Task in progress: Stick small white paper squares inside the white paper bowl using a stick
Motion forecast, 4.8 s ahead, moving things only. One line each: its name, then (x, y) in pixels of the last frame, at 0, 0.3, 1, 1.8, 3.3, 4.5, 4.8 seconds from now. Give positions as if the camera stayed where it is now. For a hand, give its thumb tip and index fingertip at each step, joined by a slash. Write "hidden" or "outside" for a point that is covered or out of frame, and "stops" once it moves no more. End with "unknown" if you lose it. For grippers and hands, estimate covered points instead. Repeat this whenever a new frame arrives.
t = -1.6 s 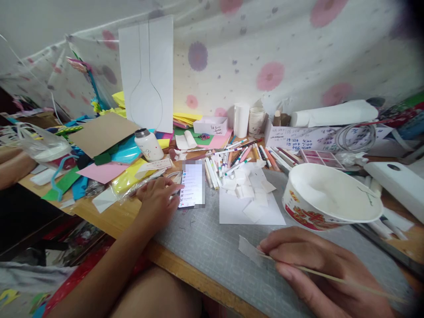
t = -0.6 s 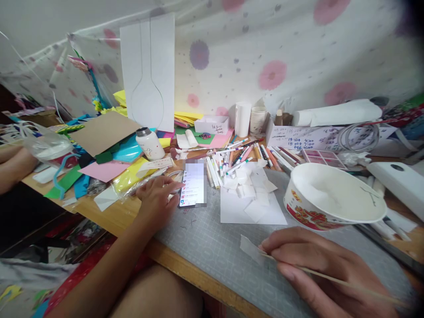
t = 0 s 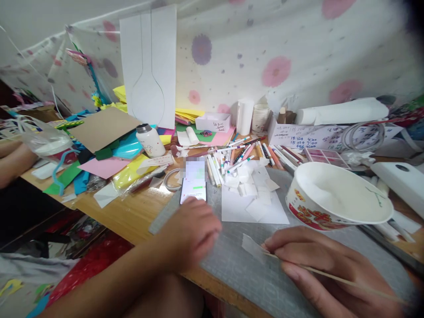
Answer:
flat wooden stick with green print: (338, 277) (348, 283) (393, 266) (386, 258) (382, 253) (384, 255) (386, 255)
small white paper square: (254, 248) (255, 262) (264, 275) (264, 274) (262, 272) stops
left hand: (211, 233)/(212, 238) (246, 296)/(255, 236) (280, 287)/(265, 268) (276, 267)/(260, 266) (273, 266)/(259, 269) stops
right hand: (288, 261)/(279, 267) (284, 267)/(277, 276) (305, 274)/(298, 285) (301, 263)/(294, 273) (302, 258)/(294, 268) (301, 256)/(293, 267) (304, 256)/(296, 270)

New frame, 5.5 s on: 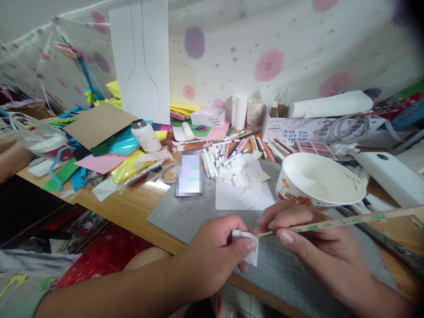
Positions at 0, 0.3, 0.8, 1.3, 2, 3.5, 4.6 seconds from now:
flat wooden stick with green print: (340, 222) (342, 222) (339, 217) (334, 216) (337, 218) (333, 213) (344, 216)
small white paper square: (246, 246) (246, 246) (244, 232) (247, 236) (246, 234) (246, 226) (248, 230)
left hand: (256, 243)/(246, 248) (257, 242)/(246, 247) (251, 221)/(245, 235) (257, 227)/(245, 240) (261, 227)/(246, 238) (181, 160)/(186, 156) (171, 189)/(182, 193)
right hand: (278, 230)/(271, 239) (280, 231)/(273, 241) (275, 220)/(271, 226) (266, 223)/(266, 229) (268, 219)/(265, 224) (270, 215)/(265, 228) (270, 217)/(267, 230)

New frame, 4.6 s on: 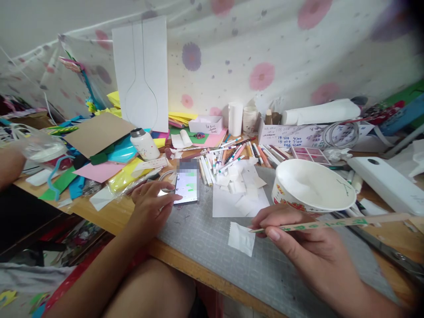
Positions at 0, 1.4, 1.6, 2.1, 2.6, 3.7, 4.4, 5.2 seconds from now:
left hand: (168, 197)/(180, 201) (166, 194)/(174, 190) (167, 194)/(174, 189) (187, 190)/(194, 183) (168, 186)/(174, 179) (168, 191)/(175, 187) (173, 204)/(185, 203) (174, 203)/(185, 203)

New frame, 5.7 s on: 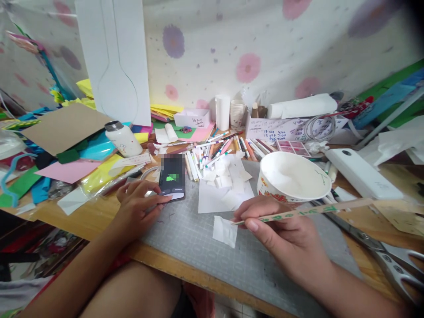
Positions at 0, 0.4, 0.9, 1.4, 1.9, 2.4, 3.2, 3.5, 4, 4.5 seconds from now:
flat wooden stick with green print: (305, 212) (305, 213) (304, 213) (303, 213) (303, 213) (304, 213) (294, 208) (291, 204) (295, 207) (299, 209)
left hand: (158, 199)/(170, 200) (158, 199)/(170, 200) (157, 200)/(169, 201) (157, 200)/(170, 201) (157, 200)/(170, 200) (156, 200)/(169, 202) (158, 201)/(170, 201) (146, 191)/(154, 185) (148, 193)/(158, 188) (144, 193)/(155, 188)
right hand: (246, 219)/(241, 229) (245, 220)/(243, 229) (246, 220)/(242, 229) (246, 220)/(241, 229) (246, 219)/(242, 228) (246, 220)/(241, 229) (245, 214)/(243, 221) (245, 211)/(242, 219) (246, 215)/(243, 226) (246, 216)/(239, 226)

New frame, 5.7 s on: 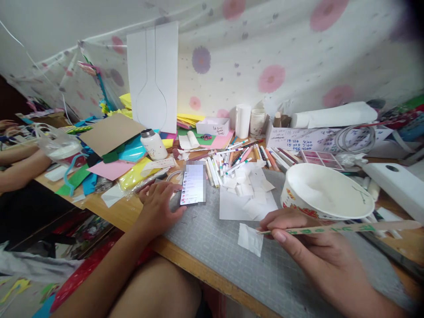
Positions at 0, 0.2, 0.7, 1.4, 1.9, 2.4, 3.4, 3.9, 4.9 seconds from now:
small white paper square: (250, 239) (250, 240) (251, 239) (250, 240) (250, 240) (251, 240) (251, 239) (250, 239) (250, 256)
left hand: (179, 204)/(181, 191) (180, 205)/(181, 190) (179, 204)/(179, 188) (180, 204)/(180, 190) (186, 208)/(191, 200) (187, 207)/(193, 198) (183, 202)/(186, 197) (198, 215)/(201, 205) (258, 255)/(255, 263)
right hand: (274, 227)/(266, 237) (273, 228)/(265, 238) (274, 229)/(266, 238) (273, 230)/(265, 238) (272, 229)/(264, 238) (272, 230)/(265, 239) (274, 229)/(266, 237) (271, 230)/(268, 240) (286, 242)/(284, 248)

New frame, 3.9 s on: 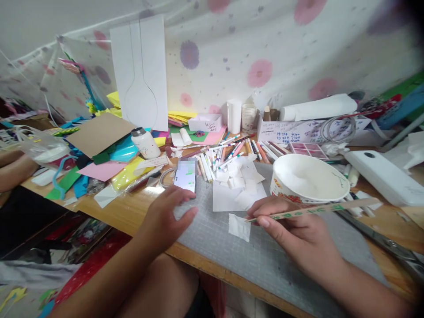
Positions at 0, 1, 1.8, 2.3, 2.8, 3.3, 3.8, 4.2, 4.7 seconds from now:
flat wooden stick with green print: (314, 210) (315, 211) (314, 214) (312, 213) (314, 213) (325, 225) (349, 196) (317, 221) (369, 149)
small white paper square: (239, 227) (238, 242) (241, 248) (237, 247) (233, 236) (245, 237) (265, 216) (245, 220) hidden
left hand: (192, 209)/(194, 200) (246, 240)/(244, 248) (248, 249)/(246, 267) (245, 248)/(236, 264) (240, 236)/(234, 236) (247, 240)/(240, 245) (237, 218)/(236, 230) (246, 225)/(242, 237) (231, 212)/(225, 221)
right hand: (258, 217)/(255, 226) (268, 225)/(266, 230) (268, 236)/(265, 245) (261, 239)/(265, 249) (257, 235)/(262, 248) (257, 235)/(257, 243) (276, 208)/(273, 219) (256, 230)/(253, 234) (319, 159)/(317, 159)

